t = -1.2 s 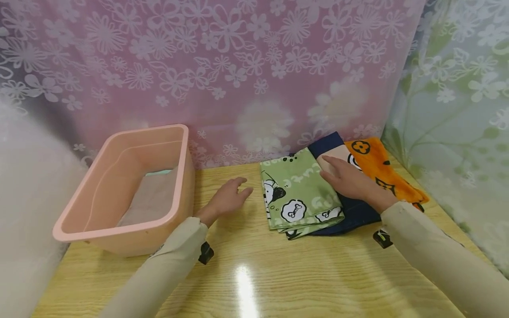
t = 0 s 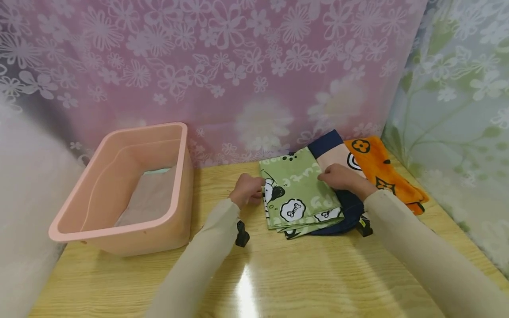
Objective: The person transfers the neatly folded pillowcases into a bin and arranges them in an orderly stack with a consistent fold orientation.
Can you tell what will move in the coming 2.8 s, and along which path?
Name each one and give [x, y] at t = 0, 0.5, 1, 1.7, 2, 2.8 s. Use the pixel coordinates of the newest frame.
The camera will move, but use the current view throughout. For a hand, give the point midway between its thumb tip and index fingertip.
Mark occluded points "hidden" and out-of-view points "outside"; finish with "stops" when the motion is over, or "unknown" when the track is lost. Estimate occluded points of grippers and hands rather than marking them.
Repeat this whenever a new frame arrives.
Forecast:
green cartoon-print pillowcase: [299, 193] [299, 191] [299, 191] [299, 191] [298, 191] [291, 178]
left hand: [266, 183] [275, 185] [277, 188] [276, 188] [275, 190] [266, 171]
right hand: [327, 181] [329, 180] [325, 180] [324, 182] [322, 179] [321, 164]

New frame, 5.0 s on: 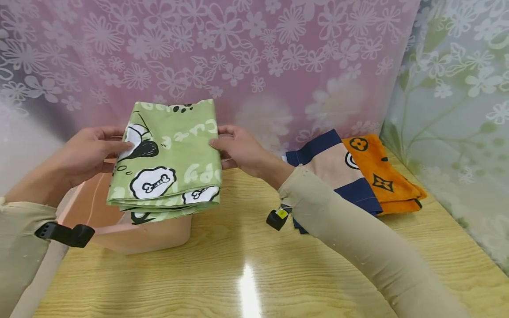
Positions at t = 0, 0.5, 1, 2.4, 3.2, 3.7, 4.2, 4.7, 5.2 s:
green cartoon-print pillowcase: [168, 158] [142, 166] [128, 172] [132, 175] [133, 175] [131, 180] [150, 194] stops
left hand: [145, 141] [118, 149] [105, 161] [106, 171] [110, 168] [110, 167] [112, 154] [161, 142] [202, 149]
right hand: [215, 137] [186, 147] [171, 153] [173, 156] [171, 158] [167, 159] [195, 154] [226, 152] [265, 153]

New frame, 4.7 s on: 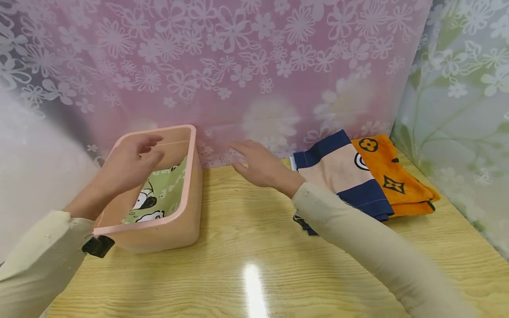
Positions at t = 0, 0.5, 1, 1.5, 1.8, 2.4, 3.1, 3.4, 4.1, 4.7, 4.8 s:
left hand: [171, 143] [212, 150] [247, 171] [264, 186] [267, 190] [273, 188] [286, 184] [288, 183] [298, 186] [313, 188] [313, 187]
right hand: [235, 153] [273, 154] [304, 162] [328, 165] [341, 165] [355, 161] [366, 156] [365, 158] [366, 164] [366, 167] [364, 168]

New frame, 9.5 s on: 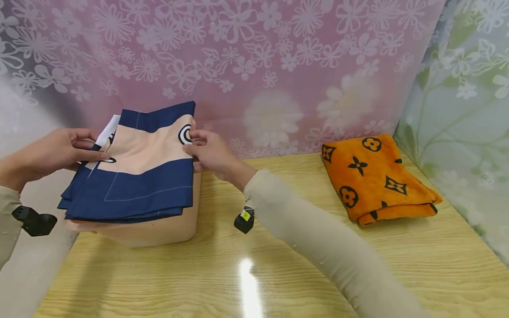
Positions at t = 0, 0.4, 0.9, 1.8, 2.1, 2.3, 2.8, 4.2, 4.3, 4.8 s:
navy and beige pillowcase: [142, 160] [135, 161] [137, 162] [141, 161] [142, 162] [141, 163] [142, 165] [164, 184] stops
left hand: [116, 152] [108, 157] [112, 162] [120, 158] unknown
right hand: [192, 140] [182, 146] [181, 149] [182, 144] [183, 146] [184, 146] [184, 146] [254, 140] [262, 139] [299, 135]

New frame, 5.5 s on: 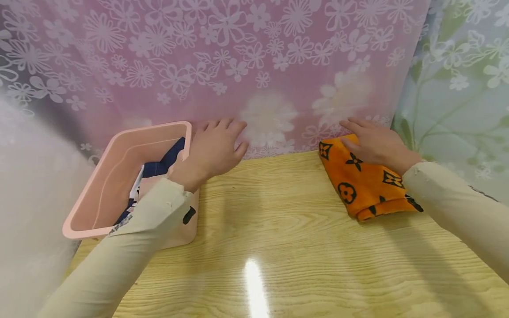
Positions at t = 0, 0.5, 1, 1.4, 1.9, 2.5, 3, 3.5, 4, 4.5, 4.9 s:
orange patterned pillowcase: [371, 177] [371, 177] [371, 177] [371, 177] [371, 174] [371, 174] [363, 177] [345, 184] [316, 196] [294, 204] [294, 204]
left hand: [252, 134] [275, 156] [285, 177] [285, 183] [282, 185] [273, 183] [263, 180] [255, 182] [246, 186] [245, 191] [254, 194]
right hand: [344, 132] [372, 135] [389, 145] [399, 148] [399, 158] [396, 163] [389, 168] [372, 175] [344, 185] [325, 191] [333, 182]

